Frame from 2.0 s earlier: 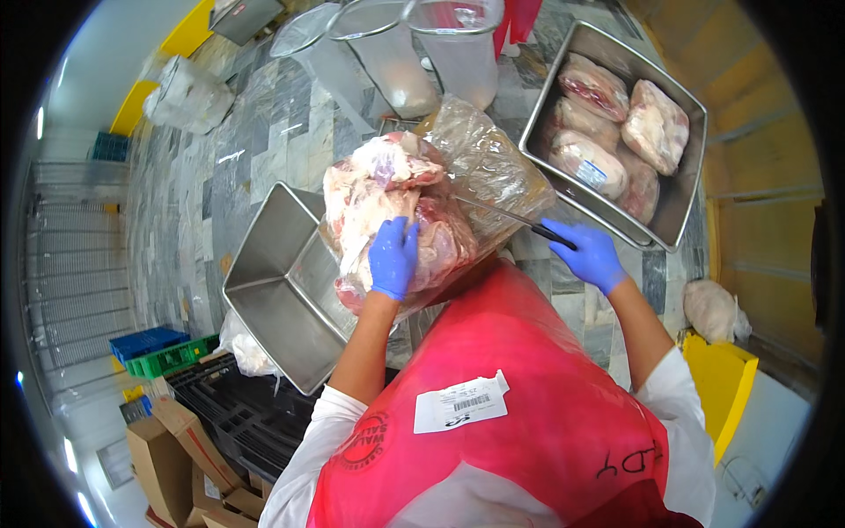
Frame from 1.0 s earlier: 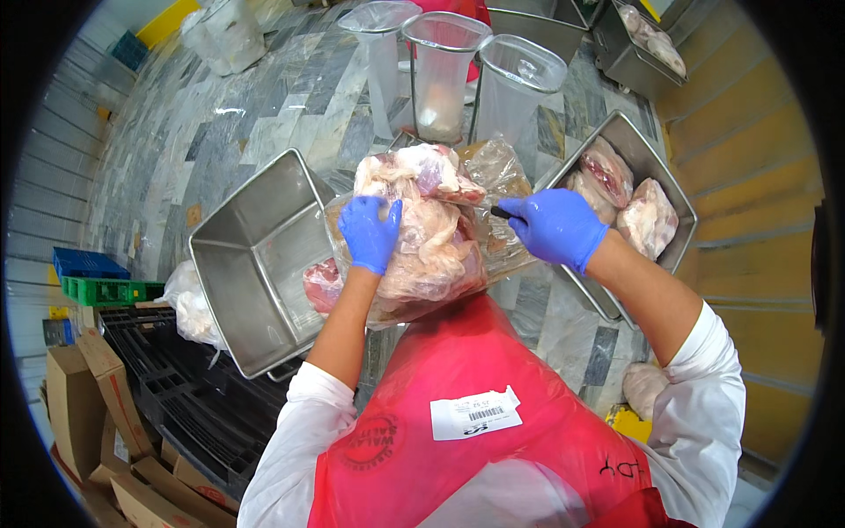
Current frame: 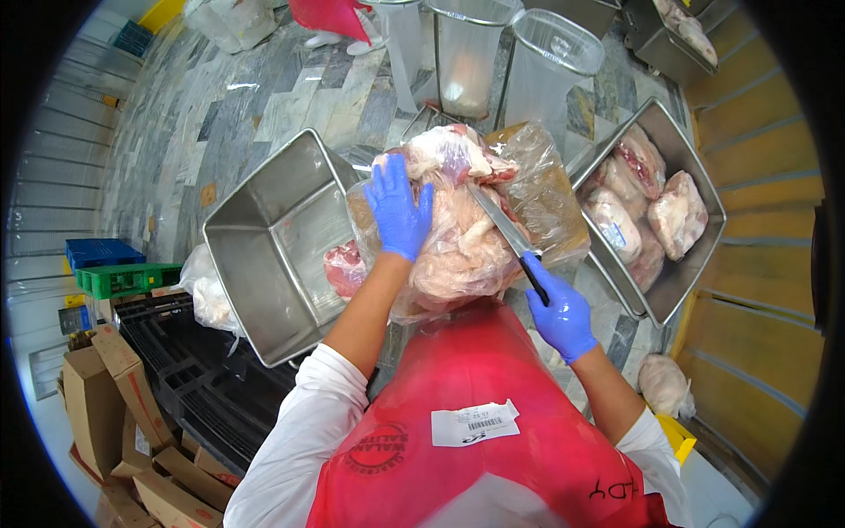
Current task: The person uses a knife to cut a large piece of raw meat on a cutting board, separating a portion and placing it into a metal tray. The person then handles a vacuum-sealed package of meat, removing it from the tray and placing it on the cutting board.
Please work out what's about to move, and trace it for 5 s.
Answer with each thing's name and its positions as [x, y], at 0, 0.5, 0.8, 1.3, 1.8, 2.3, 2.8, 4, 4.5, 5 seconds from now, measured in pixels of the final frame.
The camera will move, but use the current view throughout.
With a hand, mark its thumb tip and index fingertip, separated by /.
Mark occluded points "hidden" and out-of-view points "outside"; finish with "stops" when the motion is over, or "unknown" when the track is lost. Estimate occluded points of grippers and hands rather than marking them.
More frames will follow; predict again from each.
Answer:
black-handled knife: [510, 238] [562, 249] [536, 228] [513, 230] [480, 228] [472, 163] [515, 223] [467, 148] [539, 195] [552, 217]
left hand: [432, 186]/[397, 158] [427, 218]/[414, 213] [444, 201]/[447, 185] [450, 216]/[451, 212] [463, 225]/[460, 221] [476, 229]/[471, 228] [476, 223]/[463, 213] [478, 231]/[477, 210] [486, 234]/[469, 204] [476, 215]/[476, 196]
right hand: [531, 293]/[530, 253] [585, 303]/[587, 268] [570, 281]/[568, 247] [550, 272]/[537, 244] [514, 286]/[496, 244] [508, 149]/[497, 143] [557, 259]/[547, 236] [493, 117]/[492, 115] [579, 219]/[576, 202] [587, 255]/[581, 231]

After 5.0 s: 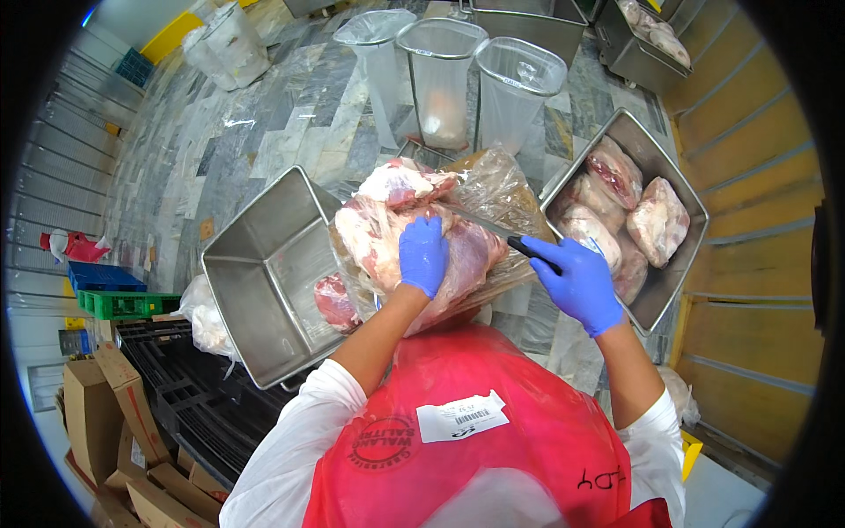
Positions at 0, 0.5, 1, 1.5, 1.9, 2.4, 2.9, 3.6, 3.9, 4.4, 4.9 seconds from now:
black-handled knife: [499, 232] [466, 219] [453, 226] [420, 160] [465, 192] [519, 254] [506, 236] [467, 231] [446, 235] [437, 187] [475, 213]
left hand: [440, 240]/[439, 222] [443, 248]/[442, 230] [458, 249]/[454, 243] [444, 254]/[441, 245] [408, 254]/[409, 239] [429, 223]/[412, 219] [451, 238]/[437, 250] [463, 236]/[455, 245] [466, 245]/[461, 248] [474, 277]/[467, 285] [418, 282]/[407, 293]
right hand: [537, 265]/[529, 243] [505, 234]/[492, 218] [491, 265]/[479, 239] [421, 129]/[436, 110] [511, 183]/[511, 177] [550, 286]/[551, 266] [538, 264]/[528, 240] [514, 255]/[488, 230] [488, 281]/[465, 243] [468, 161]/[460, 160] [512, 229]/[497, 209]

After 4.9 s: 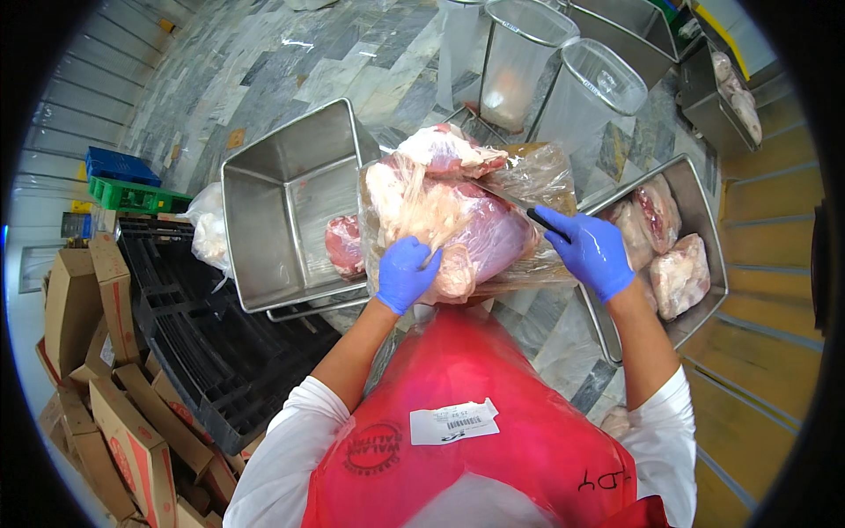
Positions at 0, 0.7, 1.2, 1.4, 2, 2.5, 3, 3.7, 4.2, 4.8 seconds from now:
black-handled knife: [519, 206] [547, 265] [547, 263] [546, 261] [520, 207] [540, 207] [512, 220] [500, 206] [493, 206] [507, 211]
left hand: [438, 254]/[423, 262] [432, 212]/[423, 204] [400, 181]/[388, 173] [425, 203]/[404, 177] [398, 178]/[387, 170] [417, 179]/[409, 174] [424, 173]/[419, 167] [423, 185]/[412, 177] [424, 163]/[405, 166] [426, 169]/[411, 165]
right hand: [551, 236]/[543, 210] [572, 310]/[576, 281] [570, 310]/[574, 280] [570, 307]/[574, 278] [548, 236]/[542, 216] [573, 231]/[566, 211] [543, 268]/[538, 239] [535, 242]/[524, 215] [535, 244]/[520, 215] [550, 266]/[539, 230]

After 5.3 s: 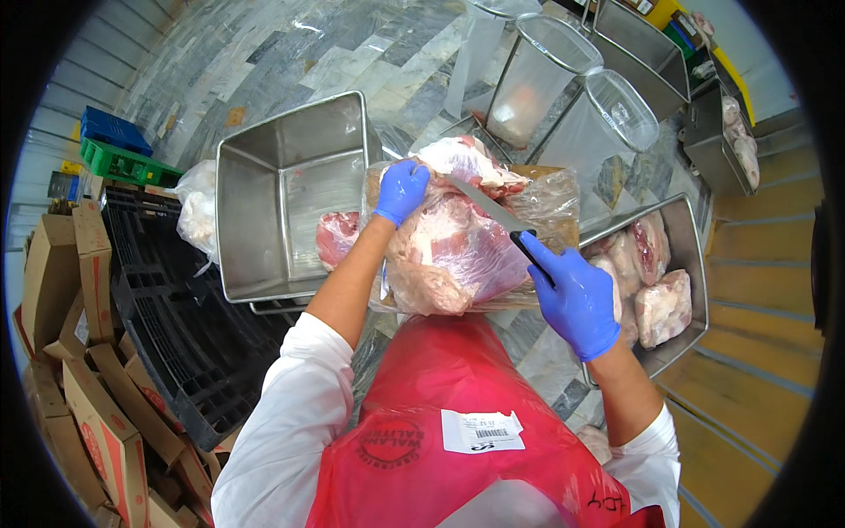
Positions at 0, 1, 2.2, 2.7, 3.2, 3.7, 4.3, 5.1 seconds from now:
black-handled knife: [500, 216] [487, 220] [541, 275] [500, 231] [506, 194] [487, 218] [487, 239] [489, 248]
left hand: [425, 169]/[417, 179] [406, 182]/[391, 166] [425, 151]/[422, 140] [409, 160]/[408, 165] [413, 158]/[414, 168] [406, 170]/[406, 183] [403, 161]/[400, 174] [398, 156]/[397, 168]
right hand: [538, 270]/[528, 237] [532, 277]/[516, 240] [563, 336]/[566, 301] [536, 277]/[524, 246] [555, 211]/[535, 193] [515, 254]/[504, 225] [504, 290]/[505, 262] [509, 294]/[508, 262]

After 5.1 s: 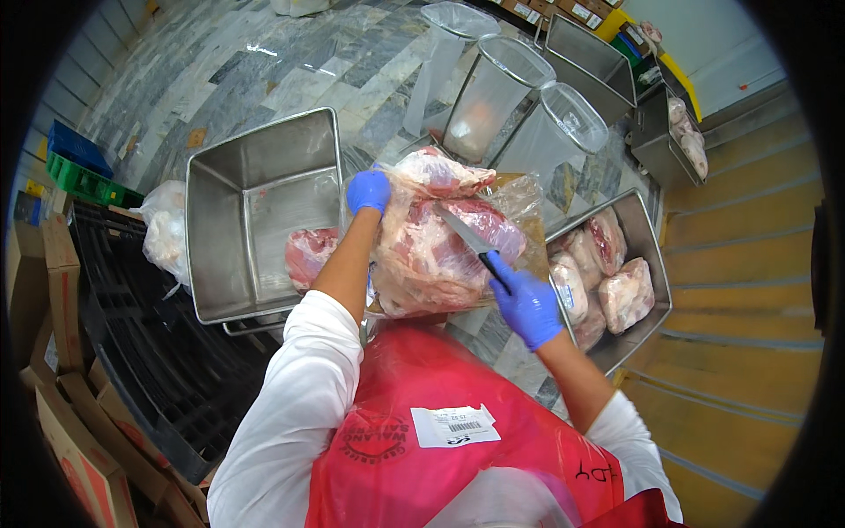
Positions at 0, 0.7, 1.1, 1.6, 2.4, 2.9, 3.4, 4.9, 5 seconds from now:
black-handled knife: [474, 243] [492, 188] [494, 226] [483, 248] [511, 199] [511, 181] [509, 175] [497, 242] [494, 241]
right hand: [496, 283]/[492, 254] [531, 191]/[517, 182] [514, 257]/[511, 231] [491, 288]/[498, 260] [550, 213]/[539, 195] [552, 173]/[540, 166] [550, 167]/[538, 163] [512, 280]/[518, 252] [508, 284]/[514, 256]

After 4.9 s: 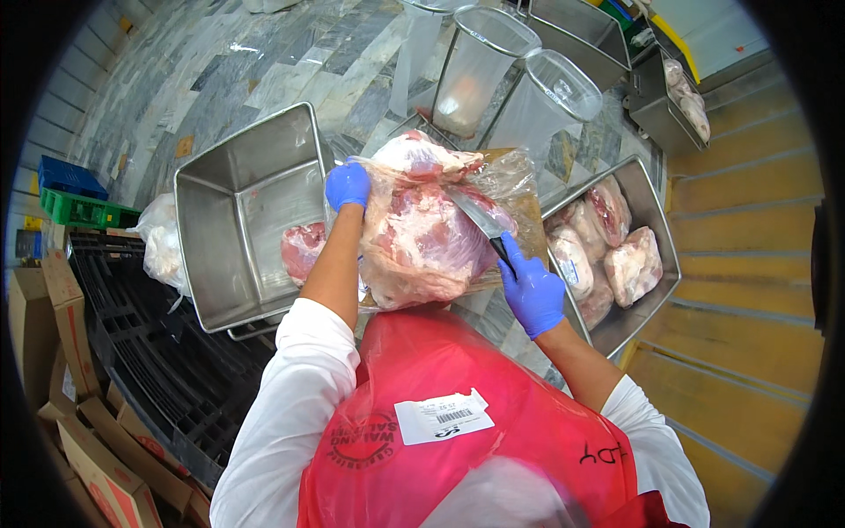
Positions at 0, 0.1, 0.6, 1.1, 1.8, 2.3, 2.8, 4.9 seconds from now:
black-handled knife: [485, 226] [482, 225] [506, 222] [508, 202] [464, 150] [504, 179] [518, 215] [491, 177]
left hand: [353, 160]/[351, 173] [351, 162]/[347, 170] [397, 192]/[399, 183] [408, 201]/[408, 192] [414, 212]/[417, 200] [409, 200]/[409, 193] [407, 200]/[409, 194] [387, 188]/[389, 182]
right hand: [503, 265]/[508, 235] [500, 270]/[504, 240] [538, 265]/[534, 233] [547, 231]/[535, 202] [502, 133]/[485, 131] [540, 188]/[523, 174] [563, 250]/[547, 222] [539, 194]/[517, 176]

